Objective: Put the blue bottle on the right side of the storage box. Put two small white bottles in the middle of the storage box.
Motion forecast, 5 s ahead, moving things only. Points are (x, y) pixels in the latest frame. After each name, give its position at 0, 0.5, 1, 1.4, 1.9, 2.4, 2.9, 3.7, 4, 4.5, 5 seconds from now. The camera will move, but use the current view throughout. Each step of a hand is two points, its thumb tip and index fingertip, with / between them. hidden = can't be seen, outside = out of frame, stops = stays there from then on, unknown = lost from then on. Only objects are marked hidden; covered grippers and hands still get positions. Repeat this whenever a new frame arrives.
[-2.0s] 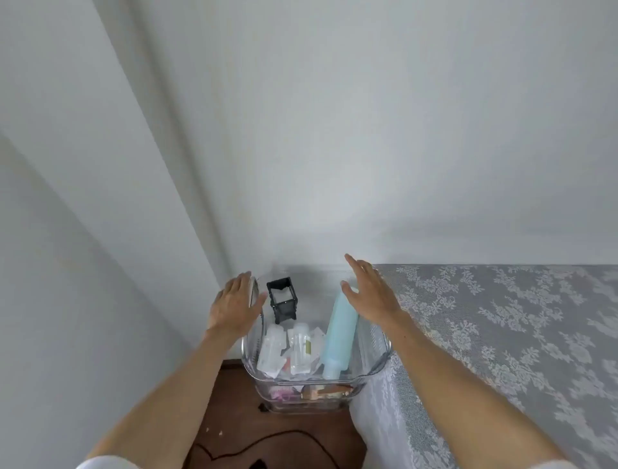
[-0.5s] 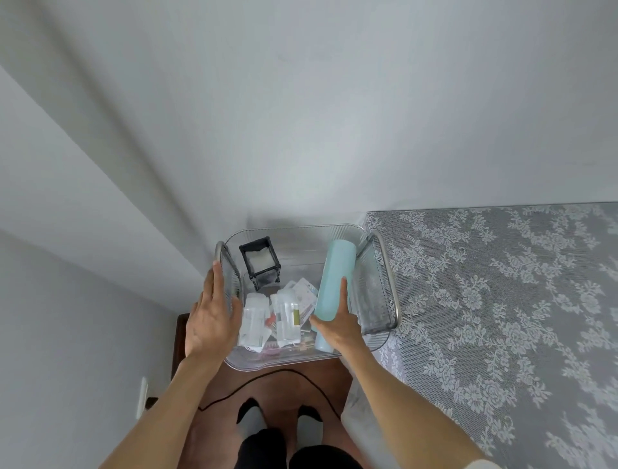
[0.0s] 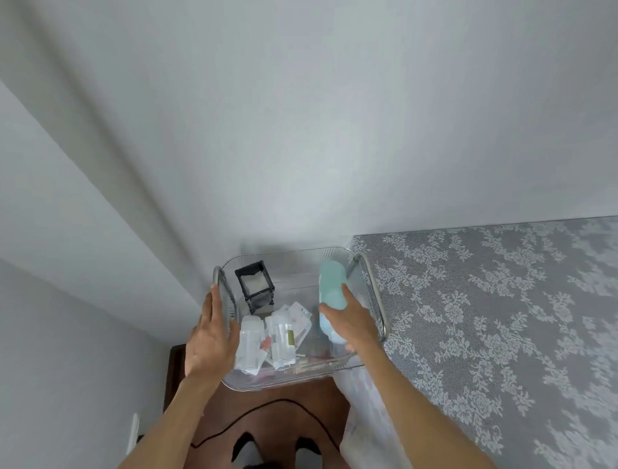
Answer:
large blue bottle: (333, 298) (333, 276) (326, 265) (332, 263) (340, 263) (344, 260) stops
small white bottle: (250, 343) (250, 343) (250, 343) (250, 343) (250, 343) (250, 343) (256, 320) (260, 323) (263, 320) (287, 300) (293, 297)
small white bottle: (281, 339) (281, 339) (281, 339) (281, 339) (281, 339) (281, 339) (281, 336) (282, 340) (285, 334) (318, 295) (314, 289)
left hand: (235, 318)/(215, 285) (234, 317)/(214, 285) (236, 317)/(214, 286) (237, 315)/(214, 285) (238, 316)/(215, 284) (267, 331)/(253, 311) (260, 319)/(251, 306) (261, 324)/(251, 307) (270, 320)/(259, 303) (297, 307)/(283, 299) (300, 304)/(288, 295)
right hand: (321, 303)/(343, 282) (330, 269)/(346, 252) (317, 257)/(337, 225) (325, 270)/(343, 227) (333, 272)/(351, 228) (316, 316)/(320, 295) (281, 313)/(283, 304) (273, 316)/(277, 309) (281, 309)/(283, 297) (309, 299)/(315, 283) (309, 295)/(313, 285)

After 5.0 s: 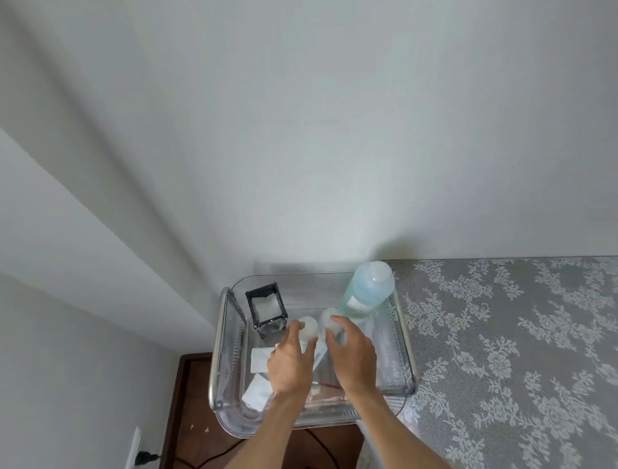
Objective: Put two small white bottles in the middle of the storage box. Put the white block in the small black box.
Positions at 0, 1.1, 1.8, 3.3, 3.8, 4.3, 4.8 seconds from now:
small white bottle: (307, 330) (304, 302) (302, 318) stops
small white bottle: (331, 323) (328, 304) stops
white square pad: (261, 360) (261, 360) (261, 360) (269, 357) (268, 358) (265, 314) (269, 305)
white square pad: (319, 352) (319, 352) (319, 352) (295, 355) (292, 346) (298, 299) (302, 301)
left hand: (314, 339)/(301, 328) (307, 307)/(293, 294) (313, 321)/(295, 296) (261, 360)/(263, 358) (255, 364)/(266, 372) (249, 321)/(256, 336) (252, 313)/(259, 313)
right hand: (325, 331)/(330, 319) (330, 321)/(331, 308) (328, 322)/(329, 307) (297, 351)/(297, 346) (293, 353)/(292, 346) (304, 316)/(300, 306) (308, 315)/(304, 305)

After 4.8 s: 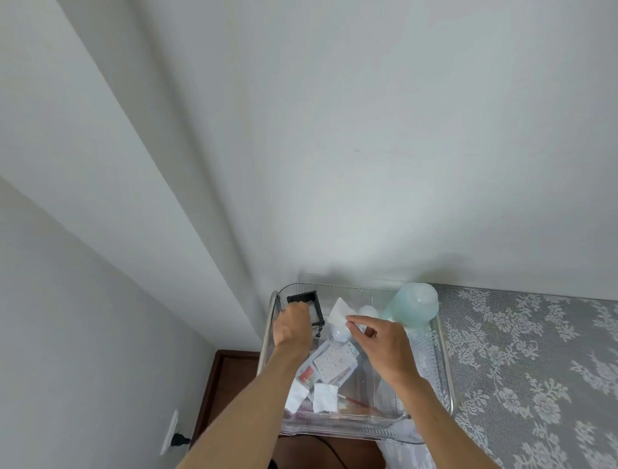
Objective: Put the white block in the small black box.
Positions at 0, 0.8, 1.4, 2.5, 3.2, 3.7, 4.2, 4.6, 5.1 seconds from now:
white square pad: (340, 312) (301, 312) hidden hidden hidden hidden hidden hidden hidden
white square pad: (296, 396) (296, 396) (296, 396) (310, 377) (319, 369) (309, 309) hidden hidden hidden
white square pad: (325, 397) (325, 397) (325, 397) (332, 383) (338, 384) (340, 380) (332, 323) (303, 311) (302, 313)
left hand: (296, 317)/(302, 318) (272, 331)/(270, 306) (306, 375)/(307, 352) (297, 380)/(298, 374) (301, 375)/(308, 368) (289, 311)/(296, 308) (297, 309)/(299, 287) (268, 327)/(266, 301) (268, 326)/(266, 303)
right hand: (350, 326)/(347, 317) (306, 316)/(306, 316) (342, 370)/(340, 365) (338, 383)/(339, 369) (347, 384)/(344, 378) (348, 382)/(346, 375) (341, 328)/(340, 319) (307, 310)/(308, 304) (304, 310)/(304, 305)

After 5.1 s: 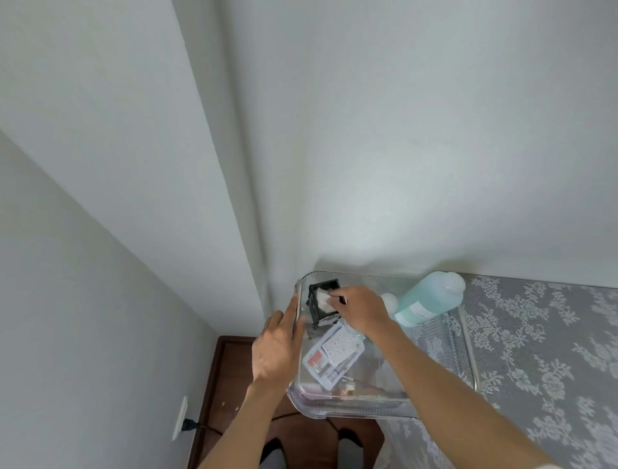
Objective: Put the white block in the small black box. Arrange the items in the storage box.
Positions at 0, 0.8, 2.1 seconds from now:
left hand: (302, 314)/(296, 291) (361, 340)/(366, 308) (342, 321)/(321, 314)
right hand: (329, 297)/(328, 292) (395, 327)/(393, 300) (395, 321)/(428, 313)

